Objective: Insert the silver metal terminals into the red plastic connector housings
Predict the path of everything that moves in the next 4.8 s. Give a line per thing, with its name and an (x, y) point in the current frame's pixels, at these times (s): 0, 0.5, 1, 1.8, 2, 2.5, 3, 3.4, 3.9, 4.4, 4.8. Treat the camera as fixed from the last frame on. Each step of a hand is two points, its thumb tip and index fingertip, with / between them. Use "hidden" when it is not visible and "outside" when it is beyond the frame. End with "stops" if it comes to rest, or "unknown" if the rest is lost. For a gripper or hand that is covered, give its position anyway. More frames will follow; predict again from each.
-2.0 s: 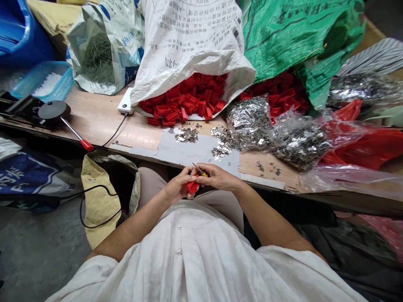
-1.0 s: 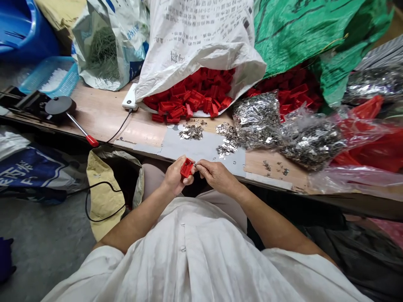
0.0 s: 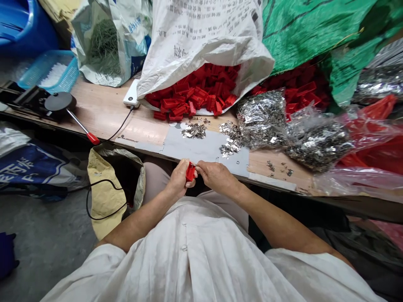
red plastic connector housing: (190, 173) (181, 167) (178, 164) (196, 154) (197, 154) (197, 156) (197, 155) (197, 158) (198, 156) (195, 156) (194, 156)
small yellow-handled screwdriver: (196, 166) (202, 148) (205, 146) (209, 142) (210, 143) (209, 147) (204, 148) (204, 150) (203, 155) stops
left hand: (191, 157)/(192, 167) (180, 153)/(185, 159) (186, 160)/(180, 159) (198, 158)/(199, 151) (199, 156)/(199, 151) (198, 157)/(197, 157) (198, 157)/(196, 157) (198, 160)/(201, 154) (197, 161)/(201, 156) (196, 159)/(197, 150) (195, 159)/(197, 149)
right hand: (197, 169)/(199, 172) (197, 152)/(197, 153) (185, 136)/(185, 135) (203, 146)/(201, 146) (204, 147)/(202, 148) (204, 150)/(201, 150) (203, 151)/(199, 150) (202, 153)/(200, 152) (204, 156)/(203, 160) stops

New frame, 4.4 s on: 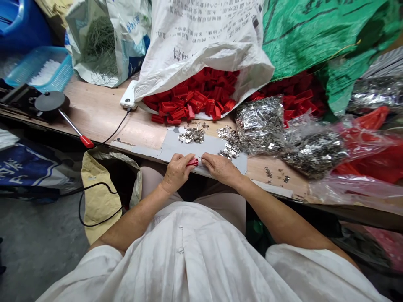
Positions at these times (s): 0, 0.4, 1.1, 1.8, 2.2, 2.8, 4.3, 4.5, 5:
red plastic connector housing: (193, 162) (192, 162) (193, 162) (188, 161) (131, 168) hidden hidden hidden hidden
red plastic connector housing: hidden hidden hidden hidden (215, 115) (197, 163) (194, 166) (196, 167) (200, 174)
small yellow-handled screwdriver: (201, 159) (199, 160) (199, 160) (220, 134) hidden hidden (239, 141) (227, 156) (220, 164)
small silver metal terminal: hidden hidden hidden hidden hidden hidden (227, 143) (213, 162) (206, 170)
left hand: (195, 165)/(195, 156) (194, 165)/(195, 154) (194, 165)/(196, 158) (188, 164)/(197, 158) (132, 171)/(130, 158) (195, 168)/(189, 150) (197, 172)/(192, 155) (199, 172)/(198, 159) (201, 176)/(207, 167)
right hand: (202, 161)/(202, 164) (203, 163)/(202, 166) (202, 161)/(202, 163) (216, 136)/(214, 132) (216, 121)/(213, 116) (205, 169)/(202, 169) (227, 143)/(227, 144) (213, 160)/(216, 161) (205, 169)/(211, 172)

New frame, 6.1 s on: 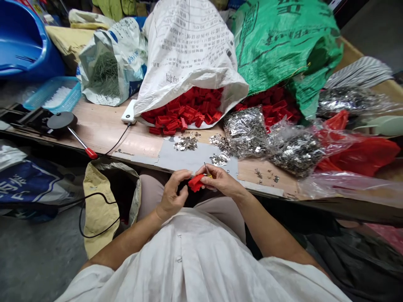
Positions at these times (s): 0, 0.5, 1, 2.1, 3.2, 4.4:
red plastic connector housing: (196, 183) (189, 190) (183, 172) (181, 174) (192, 169) (190, 169)
small yellow-handled screwdriver: (208, 171) (198, 174) (193, 167) (206, 156) (201, 163) (196, 165)
left hand: (189, 184)/(192, 173) (196, 174)/(196, 171) (182, 157)/(188, 165) (181, 161)/(187, 168) (185, 168)/(197, 167) (187, 169)/(196, 163)
right hand: (199, 179)/(197, 177) (187, 180)/(189, 181) (196, 170)/(193, 174) (202, 160)/(202, 163) (198, 165)/(195, 167) (198, 170)/(193, 171)

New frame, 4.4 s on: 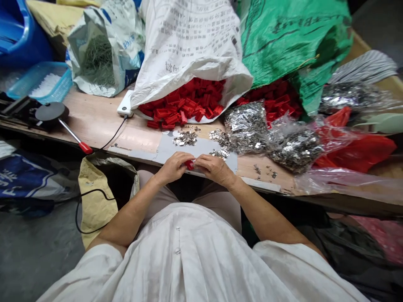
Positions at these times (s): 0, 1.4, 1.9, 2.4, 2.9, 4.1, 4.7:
red plastic connector housing: (190, 164) (194, 166) (193, 165) (191, 167) (168, 163) hidden hidden
small yellow-handled screwdriver: (196, 161) (199, 164) (200, 166) (207, 160) (210, 136) hidden hidden
left hand: (186, 165)/(196, 159) (190, 167)/(197, 165) (192, 167)/(195, 160) (187, 168)/(198, 165) (167, 167)/(176, 159) (184, 158)/(185, 154) (182, 165)/(186, 157)
right hand: (198, 166)/(193, 166) (201, 165)/(200, 168) (202, 167)/(202, 172) (208, 162)/(206, 168) (206, 137)/(205, 136) (198, 164)/(197, 155) (216, 148)/(217, 149)

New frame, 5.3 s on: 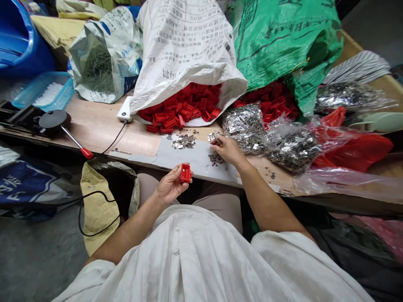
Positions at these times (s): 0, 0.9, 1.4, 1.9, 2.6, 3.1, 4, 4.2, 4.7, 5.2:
red plastic connector housing: (186, 173) (194, 173) (192, 174) (191, 179) (185, 185) (182, 178) (176, 178) (175, 178) (179, 174) (189, 164)
small yellow-handled screwdriver: (218, 142) (207, 158) (204, 163) (202, 167) (196, 171) (188, 174) (201, 144) (197, 141) (201, 144) (204, 147)
left hand: (182, 169)/(187, 165) (192, 167)/(192, 170) (190, 168)/(193, 169) (191, 173)/(195, 169) (188, 170)/(192, 167) (180, 167)/(183, 175) (175, 166)/(181, 172) (174, 166)/(179, 173) (182, 166)/(182, 166) (191, 167)/(192, 161)
right hand: (211, 147)/(212, 146) (196, 163)/(195, 163) (195, 166)/(193, 166) (194, 173)/(192, 174) (189, 176)/(188, 175) (189, 176)/(190, 183) (200, 147)/(198, 146) (196, 143)/(195, 142) (202, 145)/(202, 146) (199, 151)/(200, 152)

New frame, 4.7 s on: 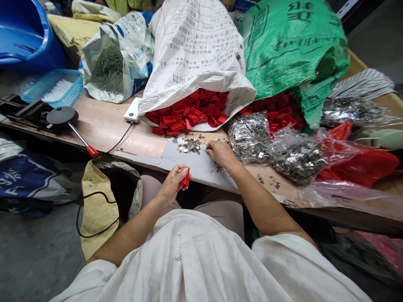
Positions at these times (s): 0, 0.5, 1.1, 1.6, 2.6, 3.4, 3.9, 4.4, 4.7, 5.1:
red plastic connector housing: (185, 178) (194, 168) (195, 168) (197, 168) (196, 171) (195, 173) (187, 170) hidden hidden hidden
red plastic connector housing: hidden hidden hidden hidden hidden hidden hidden (212, 123) (215, 126) (193, 174)
small yellow-handled screwdriver: (206, 148) (211, 152) (207, 160) (204, 164) (202, 168) (208, 167) (214, 145) hidden hidden hidden
left hand: (189, 169)/(188, 170) (196, 171)/(197, 166) (197, 172)/(197, 166) (197, 173)/(198, 166) (194, 174)/(198, 169) (190, 174)/(198, 171) (184, 173)/(192, 167) (135, 183)/(137, 175) (155, 177)/(156, 166) (197, 179)/(193, 167)
right hand: (207, 149)/(207, 150) (205, 155)/(206, 157) (202, 162)/(201, 164) (201, 165)/(199, 166) (203, 171)/(203, 173) (207, 169)/(206, 174) (212, 145)/(210, 145) (217, 126)/(213, 125) (216, 130)/(213, 129) (203, 177)/(199, 175)

